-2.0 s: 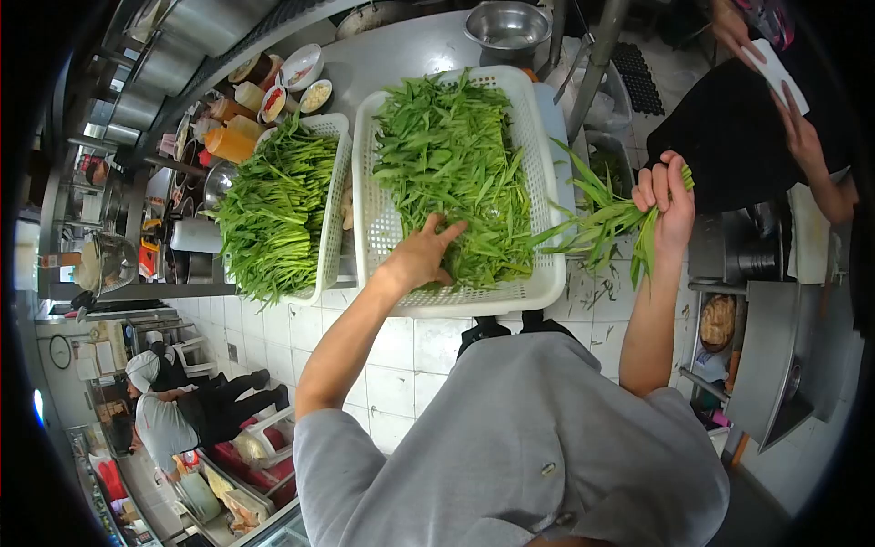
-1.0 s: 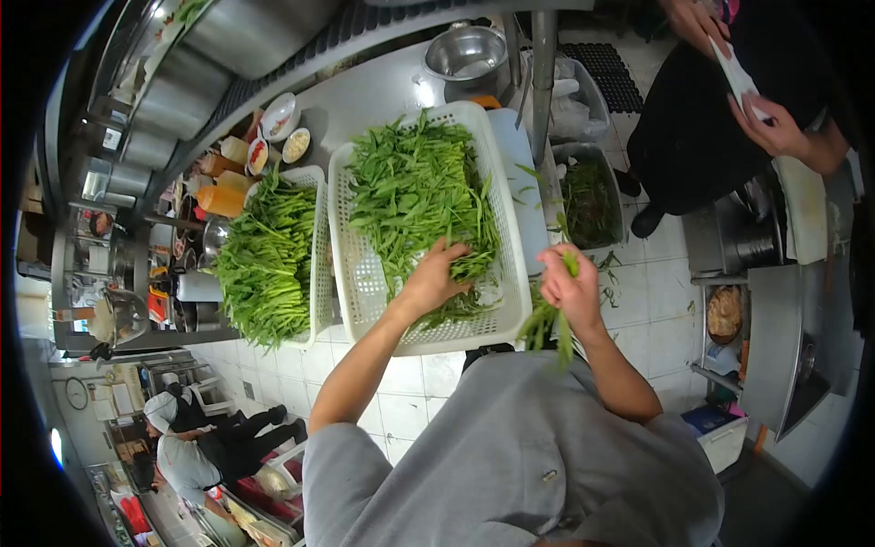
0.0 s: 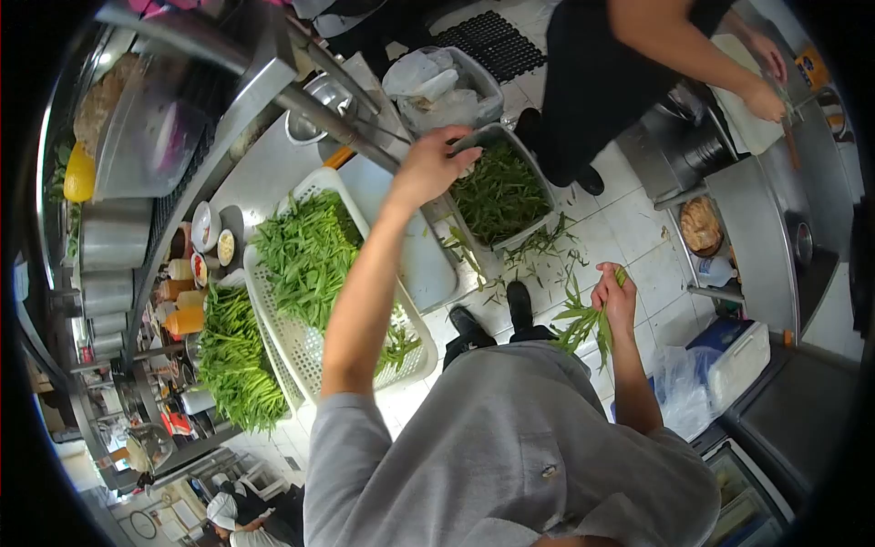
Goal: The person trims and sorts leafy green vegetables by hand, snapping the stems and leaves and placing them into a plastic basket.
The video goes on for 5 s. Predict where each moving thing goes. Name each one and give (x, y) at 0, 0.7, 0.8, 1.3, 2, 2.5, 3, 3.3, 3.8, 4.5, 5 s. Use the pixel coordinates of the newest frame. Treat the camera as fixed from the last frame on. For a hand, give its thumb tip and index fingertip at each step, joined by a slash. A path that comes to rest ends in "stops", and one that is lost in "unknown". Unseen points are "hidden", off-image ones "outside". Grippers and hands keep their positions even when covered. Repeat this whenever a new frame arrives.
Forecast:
bunch of leafy green stems: (593, 315) (405, 314) (398, 312) (406, 307) (346, 302) (377, 300) (357, 327) (431, 335) (561, 281) (545, 271) (433, 300)
single leafy green stem: hidden hidden hidden hidden (295, 316) (296, 311) (310, 337) (394, 331) hidden hidden hidden
left hand: (480, 158)/(467, 131) (375, 370)/(361, 335) (367, 362)/(346, 328) (363, 314)/(360, 304) (274, 334)/(272, 321) (299, 331)/(298, 317) (294, 348)/(278, 333) (392, 348)/(384, 335) (490, 228)/(490, 219) (350, 315)/(350, 302) (302, 329)/(296, 320)
right hand: (609, 263)/(597, 268) (382, 314)/(369, 299) (380, 308)/(370, 295) (386, 305)/(382, 296) (286, 260)/(290, 264) (315, 269)/(322, 258) (326, 327)/(323, 313) (408, 339)/(403, 328) (540, 265)/(536, 260) (536, 228)/(528, 224) (403, 288)/(391, 265)

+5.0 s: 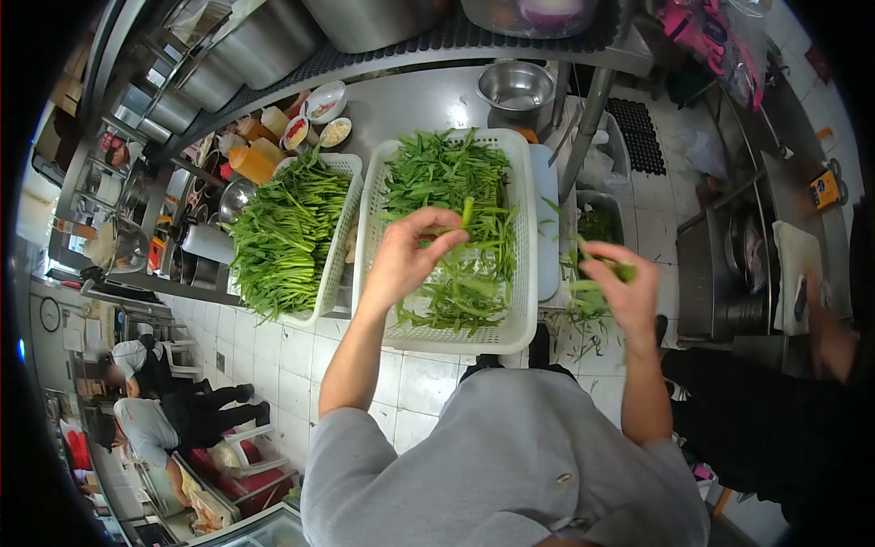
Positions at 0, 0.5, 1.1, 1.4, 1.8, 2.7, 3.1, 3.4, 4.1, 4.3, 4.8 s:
bunch of leafy green stems: (604, 284) (515, 251) (518, 259) (513, 262) (517, 262) (684, 282) (679, 304) (647, 281) (556, 251) (544, 257) (590, 226)
single leafy green stem: hidden hidden hidden hidden hidden hidden hidden (470, 265) (454, 253) (472, 247) hidden
left hand: (462, 239)/(459, 227) (374, 219)/(410, 210) (457, 228)/(476, 224) (454, 213)/(473, 206) (450, 213)/(451, 188) (616, 221)/(616, 208) (483, 250)/(485, 236) (475, 258)/(471, 247) (471, 211)/(470, 216) (486, 213)/(480, 214) (440, 274)/(442, 255)
right hand: (588, 262)/(588, 239) (474, 201)/(471, 205) (478, 218)/(476, 216) (465, 234)/(470, 227) (471, 238)/(473, 228) (688, 258)/(691, 259) (706, 253)/(701, 223) (638, 236)/(636, 218) (503, 205)/(508, 193) (485, 210)/(496, 199) (600, 152)/(590, 159)

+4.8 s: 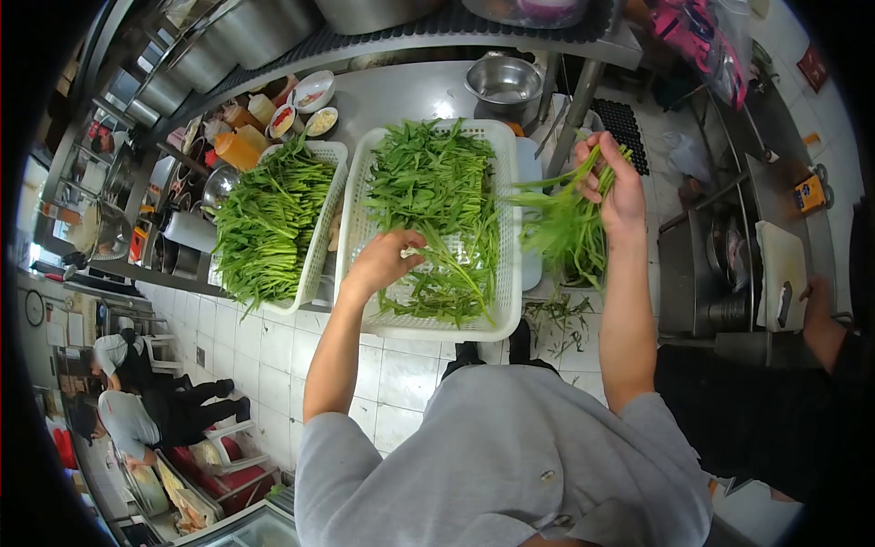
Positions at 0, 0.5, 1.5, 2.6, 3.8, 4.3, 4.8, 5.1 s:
bunch of leafy green stems: (577, 212) (589, 225) (597, 237) (595, 258) (633, 248) (634, 273) (639, 313) (616, 320)
handful of leaf scraps: hidden hidden hidden (456, 291) (456, 291) (458, 286) (446, 286) (476, 284)
single leafy green stem: (448, 267) (446, 233) hidden hidden hidden hidden hidden hidden
left hand: (424, 261)/(426, 243) (442, 245)/(440, 234) (482, 231)/(487, 232) (468, 260)/(473, 257) (482, 291)/(486, 253) (477, 301)/(485, 247) (435, 322)/(407, 262) (477, 314)/(461, 255)
right hand: (587, 140)/(577, 147) (603, 157)/(598, 162) (598, 179)/(595, 165) (600, 210)/(594, 206) (641, 198)/(635, 197) (629, 225)/(632, 219) (641, 263)/(641, 260) (614, 270)/(614, 265)

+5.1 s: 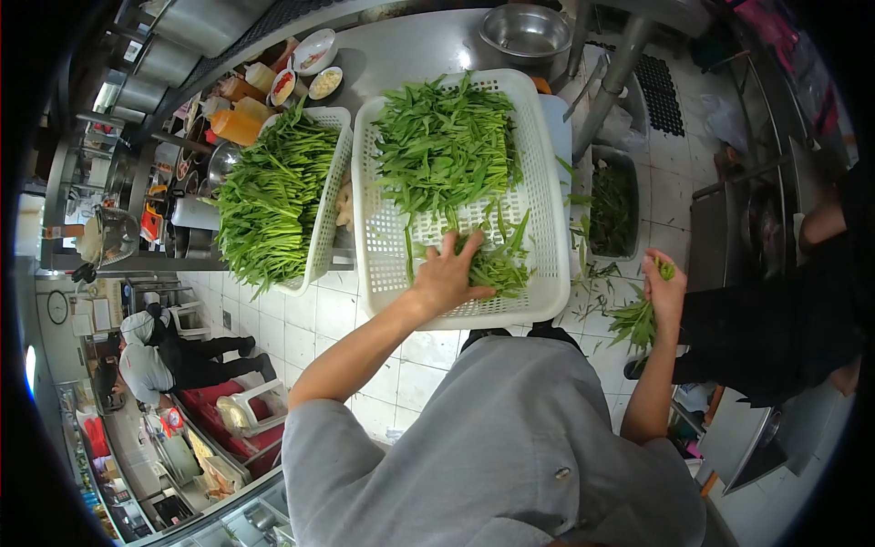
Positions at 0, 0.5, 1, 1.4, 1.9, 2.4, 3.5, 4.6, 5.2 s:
bunch of leafy green stems: (643, 312) (611, 309) (661, 327) (659, 350) (648, 326) hidden (596, 233) (628, 276) (625, 249)
handful of leaf scraps: (492, 271) (509, 254) (670, 166) (659, 209) hidden hidden hidden hidden hidden
left hand: (494, 298)/(478, 232) (493, 268)/(501, 241) (659, 189)/(664, 158) (652, 204)/(671, 172) (539, 255)/(541, 211) (440, 241)/(431, 215) (423, 323)/(415, 303) (440, 292)/(437, 278) (433, 299)/(428, 284)
right hand: (646, 257)/(646, 250) (594, 267)/(592, 254) (660, 279)/(657, 274) (662, 304)/(660, 300) (641, 280)/(640, 275) (581, 210)/(589, 179) (585, 246)/(586, 213) (588, 288)/(578, 283) (588, 213)/(591, 203)

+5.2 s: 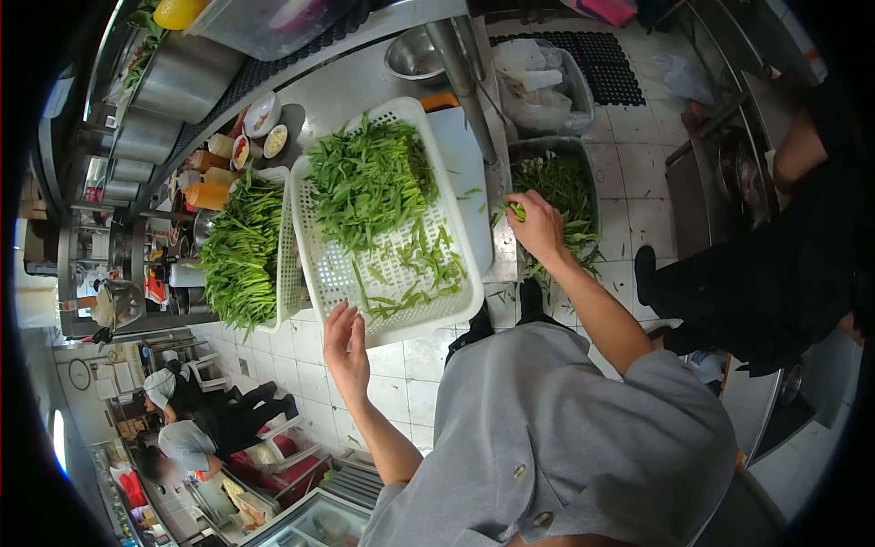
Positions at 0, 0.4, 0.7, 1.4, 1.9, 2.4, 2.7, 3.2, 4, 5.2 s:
bunch of leafy green stems: (554, 239) (563, 223) (555, 208) (522, 237) (508, 263) (510, 266) (519, 268) (542, 274) (619, 320) (494, 306)
pile of loose leafy greens: (368, 181) (368, 181) (368, 181) (368, 181) (368, 181) (368, 181) (368, 181) (368, 181) (368, 181) (380, 233)
small clump of leaf scraps: (425, 268) (425, 268) (425, 268) (425, 268) (441, 277) (442, 276) (439, 275) (449, 271) hidden hidden
left hand: (358, 320)/(354, 308) (357, 315)/(354, 304) (356, 307)/(353, 296) (416, 297)/(393, 267) (442, 300)/(441, 276) (439, 300)/(422, 269) (434, 302)/(421, 251) (447, 284)/(452, 266) (395, 186)/(391, 182) (409, 284)/(405, 208)
right hand: (506, 213)/(508, 202) (514, 202)/(515, 188) (507, 198)/(500, 180) (478, 205)/(477, 193) (467, 234)/(470, 221) (471, 240)/(474, 230) (480, 245)/(482, 233) (512, 241)/(516, 231) (612, 268)/(613, 268) (462, 263)/(467, 241)

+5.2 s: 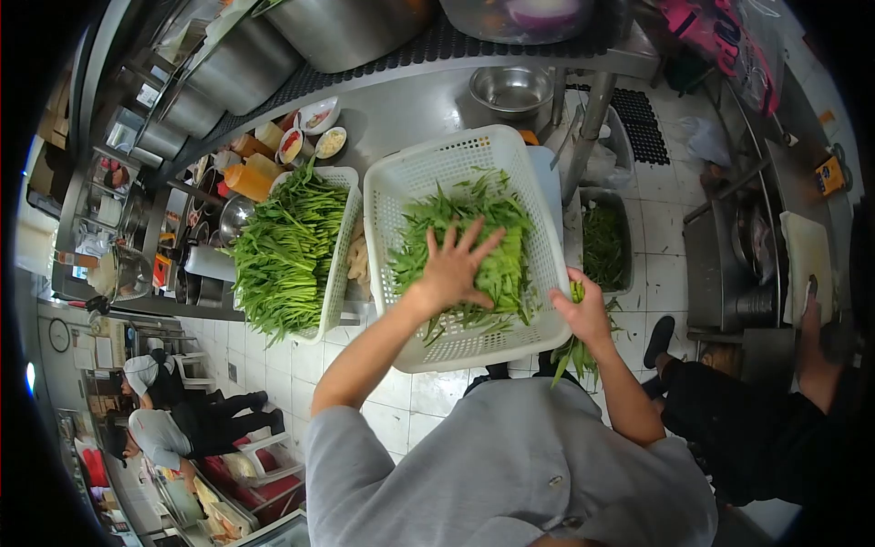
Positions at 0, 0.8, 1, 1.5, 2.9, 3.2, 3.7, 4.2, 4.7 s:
bunch of leafy green stems: (577, 335) (579, 334) (580, 332) (581, 336) (582, 337) (583, 336) (598, 300) (573, 251) (612, 256)
single leafy green stem: hidden hidden hidden hidden hidden hidden (456, 231) (482, 237) hidden
left hand: (490, 309)/(499, 233) (474, 213)/(477, 200) (518, 237)/(512, 228) (508, 248)/(505, 227) (439, 185)/(437, 140) (467, 235)/(470, 227) (455, 225)/(453, 214) (449, 262)/(458, 249) (443, 256)/(442, 249)
right hand: (552, 292)/(555, 272) (553, 292)/(556, 273) (552, 292)/(556, 273) (552, 292)/(556, 274) (551, 292)/(556, 277) (552, 292)/(557, 278) (565, 248)/(571, 232) (547, 187)/(536, 186) (630, 180)/(619, 184)

